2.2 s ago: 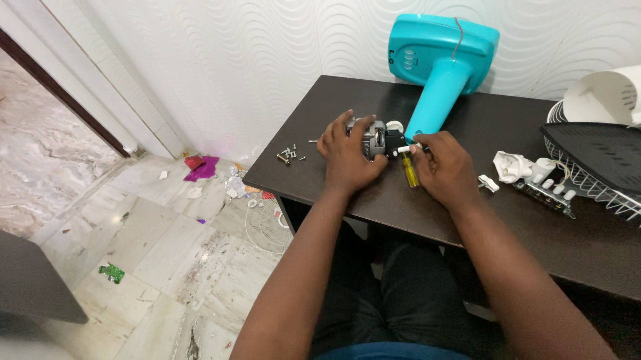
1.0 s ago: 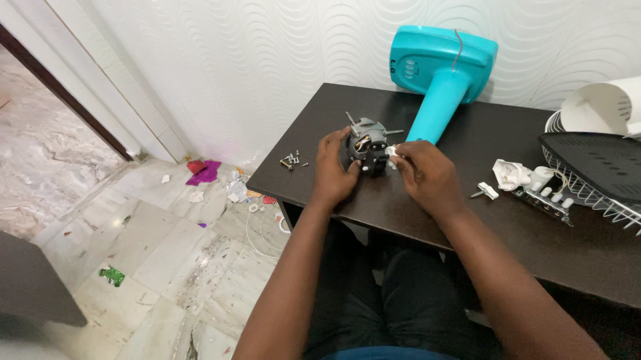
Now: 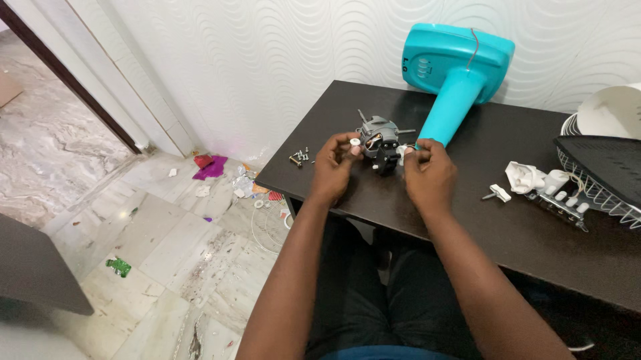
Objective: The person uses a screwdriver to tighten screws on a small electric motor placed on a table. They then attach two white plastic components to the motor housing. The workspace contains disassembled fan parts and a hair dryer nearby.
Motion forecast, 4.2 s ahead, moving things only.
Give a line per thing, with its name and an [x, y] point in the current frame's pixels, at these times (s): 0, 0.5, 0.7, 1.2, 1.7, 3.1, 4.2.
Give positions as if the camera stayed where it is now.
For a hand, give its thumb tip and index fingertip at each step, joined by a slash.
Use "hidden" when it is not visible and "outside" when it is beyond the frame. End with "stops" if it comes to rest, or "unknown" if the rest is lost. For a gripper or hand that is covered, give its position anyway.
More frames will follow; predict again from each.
white plastic pin: [356, 144] [357, 162] [355, 162] [359, 167] [355, 167] [360, 166] [360, 166]
left hand: [360, 149]/[359, 137] [359, 159]/[354, 152] [357, 162]/[352, 156] [361, 167]/[355, 159] [355, 166]/[350, 161] [357, 172]/[351, 148] [357, 172]/[354, 155]
right hand: [407, 149]/[416, 142] [399, 151]/[403, 151] stops

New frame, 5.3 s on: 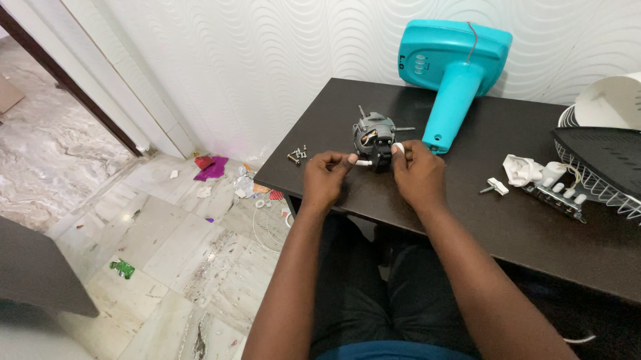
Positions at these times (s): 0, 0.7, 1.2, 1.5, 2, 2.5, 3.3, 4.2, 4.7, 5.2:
left hand: [355, 157]/[351, 160] [355, 167]/[354, 157] [355, 164]/[352, 159] [356, 152]/[346, 175] [356, 168]/[348, 157] [357, 153]/[347, 177] [361, 159]/[348, 157] [360, 163]/[350, 166] [360, 161]/[351, 166] [360, 167]/[351, 156]

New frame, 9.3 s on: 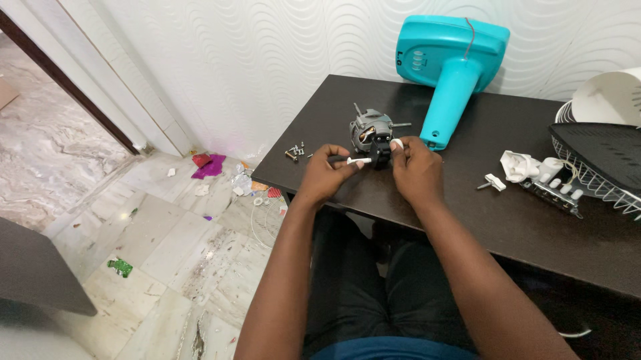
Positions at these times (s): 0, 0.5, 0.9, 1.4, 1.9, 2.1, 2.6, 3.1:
grey electric fan motor: [373, 135] [372, 135] [372, 135] [370, 135] [371, 135] [370, 135] [368, 132] [358, 112]
white plastic pin: [359, 160] [363, 160] [364, 160] [362, 161] [359, 160] [358, 160] [354, 156] [343, 135]
left hand: [360, 162]/[346, 158] [358, 153]/[344, 172] [358, 153]/[347, 174] [354, 147]/[350, 175] [347, 147]/[348, 170] [350, 147]/[347, 166] [380, 158]/[349, 157] [366, 134]/[337, 134]
right hand: [392, 144]/[399, 145] [393, 143]/[398, 144] [394, 144]/[399, 143] [394, 145]/[398, 145] [392, 144]/[398, 143] [399, 138]/[404, 139] [414, 136]/[416, 139] [428, 141]/[438, 131]

